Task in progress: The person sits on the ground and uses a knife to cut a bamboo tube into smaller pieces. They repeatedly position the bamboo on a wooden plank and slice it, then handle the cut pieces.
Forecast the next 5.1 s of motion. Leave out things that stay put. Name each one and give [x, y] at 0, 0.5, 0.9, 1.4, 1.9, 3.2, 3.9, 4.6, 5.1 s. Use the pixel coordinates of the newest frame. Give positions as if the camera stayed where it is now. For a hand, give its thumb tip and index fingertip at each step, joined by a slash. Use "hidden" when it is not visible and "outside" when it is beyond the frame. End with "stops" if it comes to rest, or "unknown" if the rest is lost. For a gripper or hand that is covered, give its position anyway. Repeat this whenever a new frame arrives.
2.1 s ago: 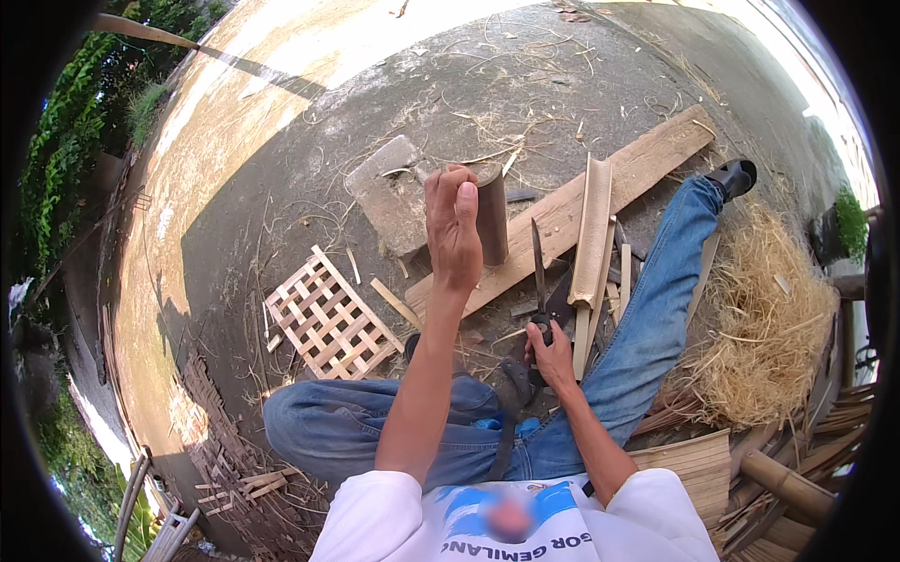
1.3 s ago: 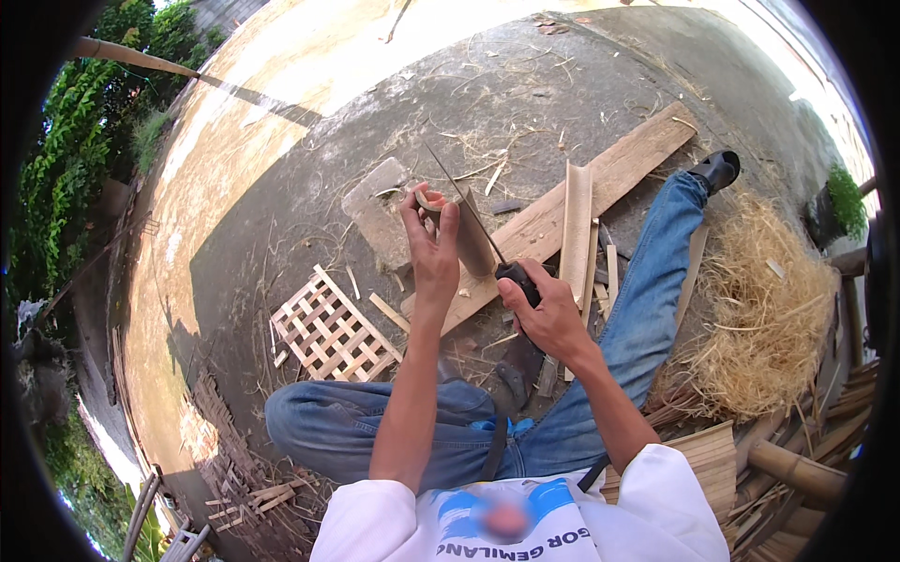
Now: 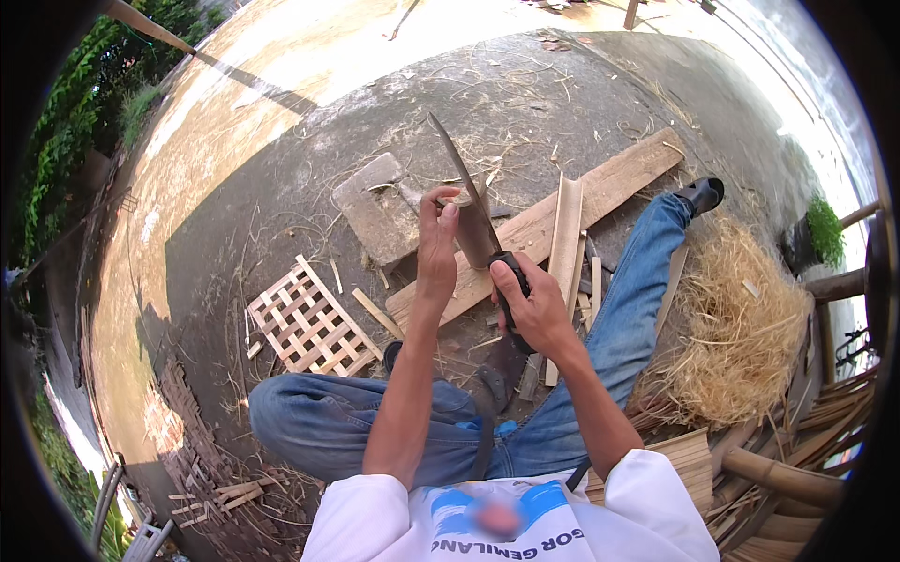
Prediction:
black-handled knife: [484, 222] [487, 223] [480, 226] [479, 228] [470, 206] [550, 260] [582, 292] [578, 291] [570, 270]
left hand: [451, 206]/[455, 191] [450, 204]/[459, 201] [458, 206]/[459, 201] [457, 210]/[454, 196] [448, 186]/[452, 176] [421, 176]/[422, 176] [418, 179]/[423, 177] [417, 190]/[432, 193] [430, 196]/[443, 193]
right hand: [496, 265]/[492, 277] [499, 266]/[497, 282] [492, 277]/[497, 280] [488, 282]/[505, 275] [471, 253]/[493, 260] [541, 291]/[563, 285] [563, 298]/[559, 298] [556, 304]/[557, 305] [547, 301]/[552, 290]

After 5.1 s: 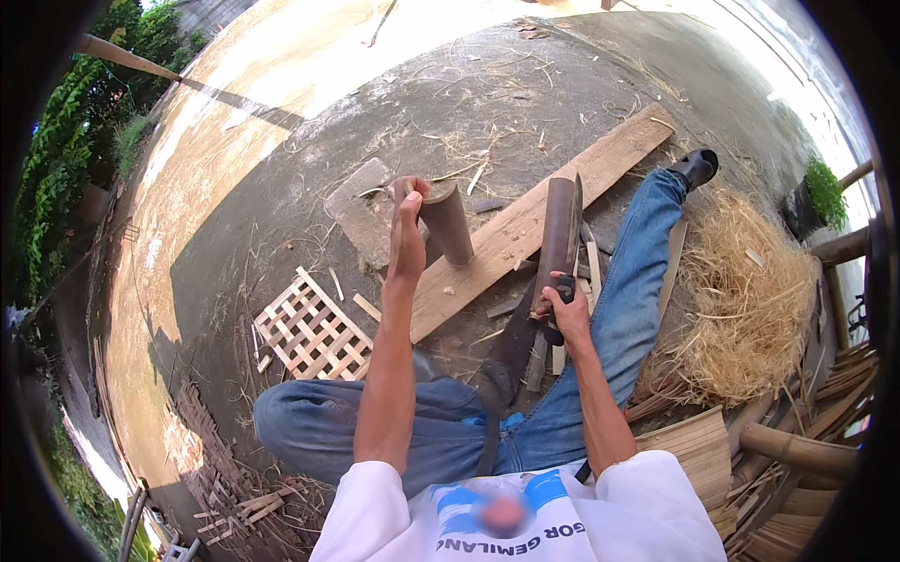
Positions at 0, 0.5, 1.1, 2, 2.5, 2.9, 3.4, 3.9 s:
black-handled knife: [568, 257] [531, 296] [524, 292] [531, 230] [522, 223] [473, 233] [467, 238] [475, 227]
dark brown split bamboo section: [447, 225] [455, 207] [448, 207] [455, 213] [455, 224] stops
left hand: [415, 194]/[428, 191] [439, 187]/[447, 176] [447, 189]/[445, 181] [473, 200]/[443, 182] [456, 202]/[439, 181] [440, 196]/[435, 176] [440, 197]/[432, 171] [444, 193]/[423, 167]
right hand: [547, 290]/[552, 278] [521, 320]/[528, 323] [520, 317]/[526, 323] [516, 231]/[524, 215] [517, 273]/[523, 262] [486, 283]/[496, 265] [479, 288]/[488, 272] [490, 275]/[495, 272]

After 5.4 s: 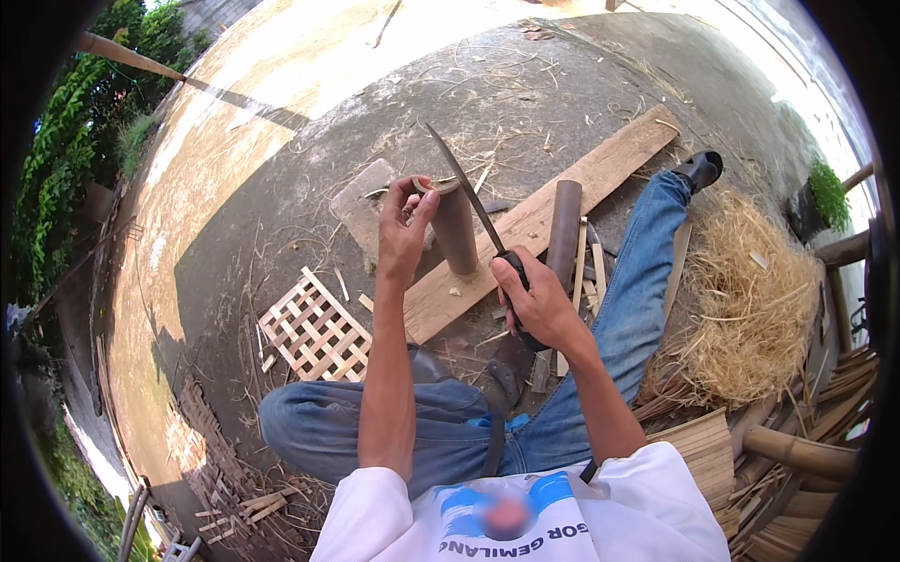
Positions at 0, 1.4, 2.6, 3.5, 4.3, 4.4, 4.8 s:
black-handled knife: [488, 228] [467, 242] [474, 260] [490, 302] [502, 282] [505, 276] [486, 234]
narrow bamboo strip: hidden hidden hidden [464, 221] [495, 190] stops
left hand: [435, 195]/[431, 185] [430, 200]/[404, 171] [496, 146]/[488, 138] [505, 148]/[475, 170] [415, 181]/[421, 181] [409, 183]/[423, 182] [419, 187]/[423, 171]
right hand: [497, 262]/[497, 277] [485, 290]/[503, 285] [485, 310]/[490, 305] [503, 341]/[510, 333] [500, 323]/[507, 328] [500, 315]/[506, 322] [494, 274]/[493, 286]

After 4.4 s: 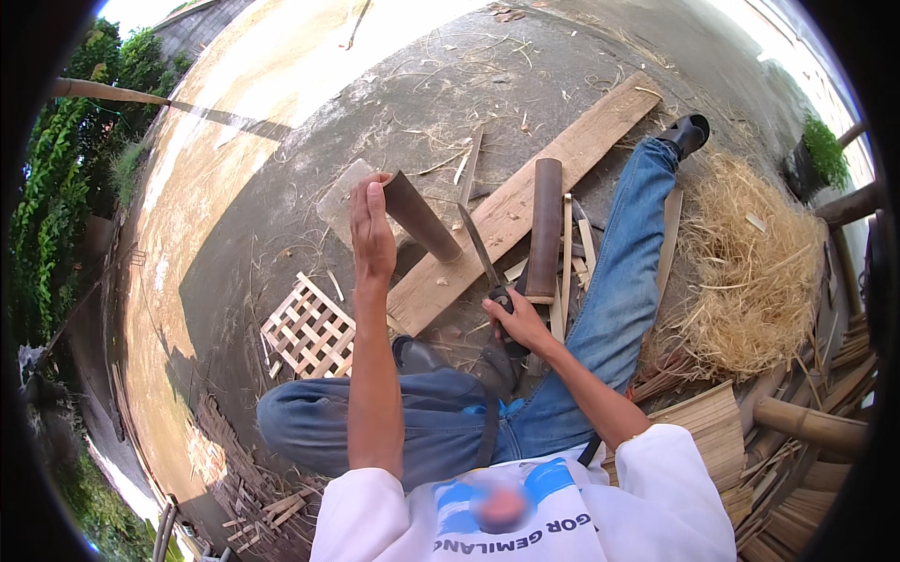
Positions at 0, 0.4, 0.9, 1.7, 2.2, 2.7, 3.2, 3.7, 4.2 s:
black-handled knife: [487, 263] [452, 223] [416, 223] [416, 228] [451, 235] [474, 259] [484, 261] [498, 286] [492, 272]
dark brown split bamboo section: [418, 218] [414, 221] [411, 221] [404, 222] [419, 234] [403, 237] [409, 240] [413, 229] [404, 229]
narrow bamboo strip: hidden hidden hidden hidden hidden [423, 221] [436, 220] [451, 197] [488, 183]
left hand: [370, 184]/[387, 180] [380, 187]/[385, 170] [380, 191]/[379, 180] [299, 166]/[288, 129] [450, 134]/[450, 111] [433, 134]/[431, 105] [442, 157]/[445, 138] [424, 130]/[401, 120] [388, 203]/[378, 189]
right hand: [485, 302]/[493, 309] [462, 263]/[466, 275] [435, 266]/[446, 262] [431, 263]/[455, 265] [462, 279]/[475, 266] [486, 302]/[498, 296] [498, 287]/[514, 282] [505, 311]/[525, 322] [492, 295]/[503, 312]

